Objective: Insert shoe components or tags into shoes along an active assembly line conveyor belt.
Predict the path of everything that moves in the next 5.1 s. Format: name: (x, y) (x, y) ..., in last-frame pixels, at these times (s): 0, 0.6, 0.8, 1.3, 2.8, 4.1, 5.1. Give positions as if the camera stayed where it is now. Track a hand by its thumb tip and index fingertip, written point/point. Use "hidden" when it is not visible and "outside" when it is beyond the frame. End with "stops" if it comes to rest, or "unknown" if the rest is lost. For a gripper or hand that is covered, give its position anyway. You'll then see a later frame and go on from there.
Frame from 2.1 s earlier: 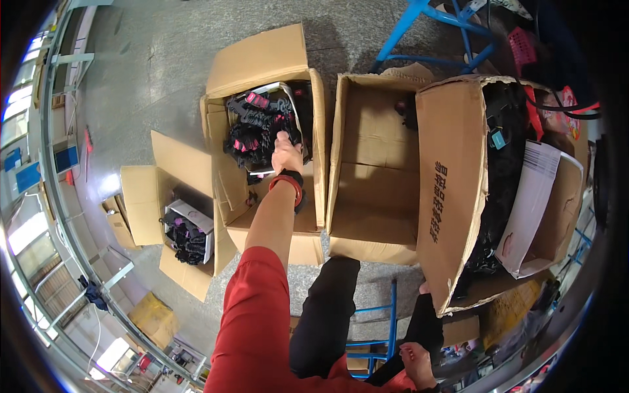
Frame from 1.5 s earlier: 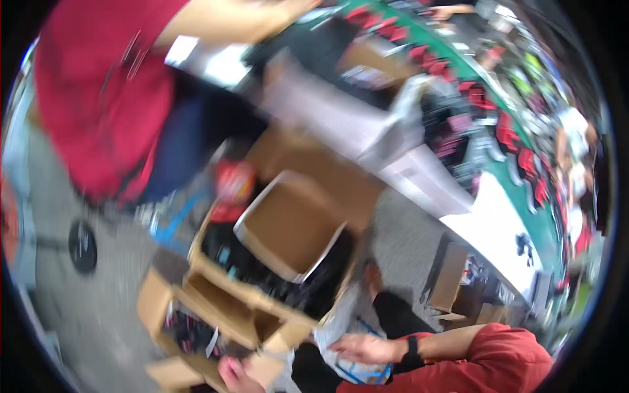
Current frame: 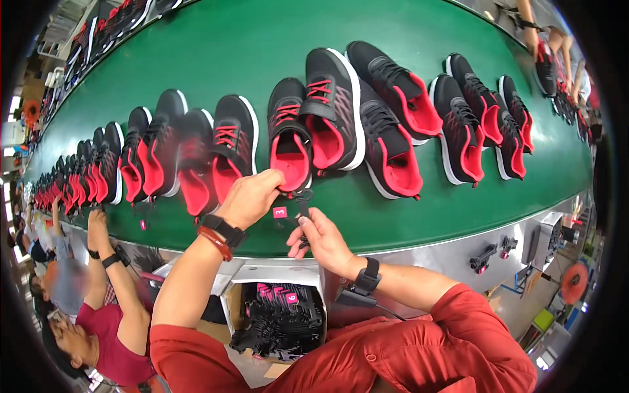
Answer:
black plastic shoe hanger with pink size 3 label: (297, 208) (296, 224) (302, 224) (291, 192) (306, 207) stops
black sneaker with red laces and strap: (290, 133) (284, 140) (284, 133) (273, 142) (284, 130) stops
black sneaker with red laces and strap: (334, 108) (334, 108) (334, 108) (322, 109) (315, 124) stops
black lace-up sneaker with red lining: (388, 147) (388, 147) (388, 147) (388, 147) (393, 130) (475, 138) (472, 140)
black lace-up sneaker with red lining: (396, 89) (396, 89) (396, 89) (396, 89) (423, 114) (493, 138) (493, 138)
left hand: (275, 192)/(282, 181) (284, 198)/(288, 188) (284, 204)/(303, 182) (273, 202)/(284, 192) (387, 189)/(401, 167) (462, 184)/(468, 179) (463, 187)/(468, 182)
right hand: (302, 218)/(297, 222) (301, 227)/(300, 236) (306, 215)/(307, 229) (327, 180)/(333, 160) (424, 163)/(426, 164) (506, 250)/(509, 247) (475, 218)/(467, 205)

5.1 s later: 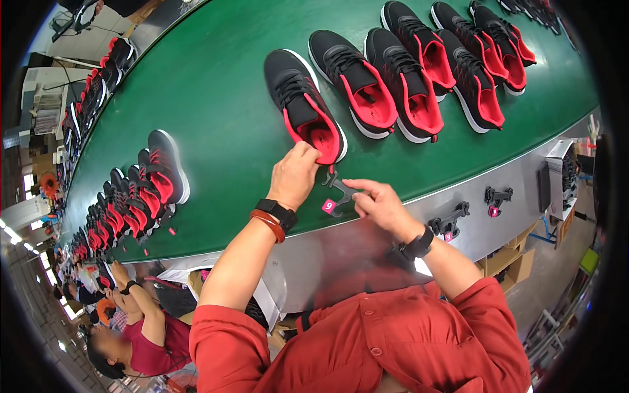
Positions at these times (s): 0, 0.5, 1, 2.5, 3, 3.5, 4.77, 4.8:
black lace-up sneaker with red lining: (305, 106) (294, 115) (290, 118) (252, 133) stops
black lace-up sneaker with red lining: (353, 84) (351, 80) (340, 98) (298, 128) stops
black lace-up sneaker with red lining: (403, 84) (403, 84) (403, 84) (391, 86) (385, 88) (371, 94) (351, 101) (350, 102)
black lace-up sneaker with red lining: (420, 47) (420, 47) (420, 47) (420, 47) (420, 47) (420, 47) (397, 79) (396, 79)
black plastic shoe hanger with pink size 9 label: (338, 194) (318, 177) (313, 176) (272, 208) stops
black plastic shoe hanger with pink size 9 label: hidden hidden hidden (470, 220) (475, 215) (409, 160) (382, 154) (381, 155)
left hand: (317, 163)/(320, 155) (292, 188)/(310, 160) (289, 184)/(304, 173) (396, 142)/(401, 130) (394, 148)/(399, 139) (390, 152)/(395, 142) (359, 165)/(368, 154) (358, 166)/(367, 155)
right hand: (354, 195)/(343, 180) (399, 131)/(382, 116) (343, 173)/(345, 158) (477, 215)/(479, 208) (477, 215)/(478, 208) (419, 163)/(417, 165) (410, 147)/(410, 134) (410, 147)/(409, 135)

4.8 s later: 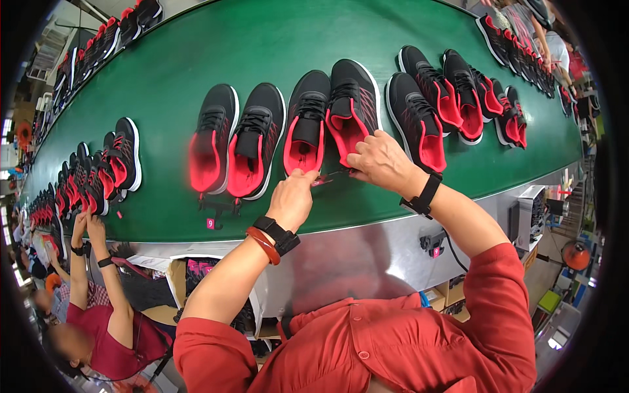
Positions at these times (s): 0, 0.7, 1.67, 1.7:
black plastic shoe hanger with pink size 9 label: (327, 178) (322, 177) (314, 184) (314, 185)
right hand: (356, 175)/(358, 163) (353, 172)/(354, 163) (342, 170)/(343, 162) (343, 168)/(344, 159)

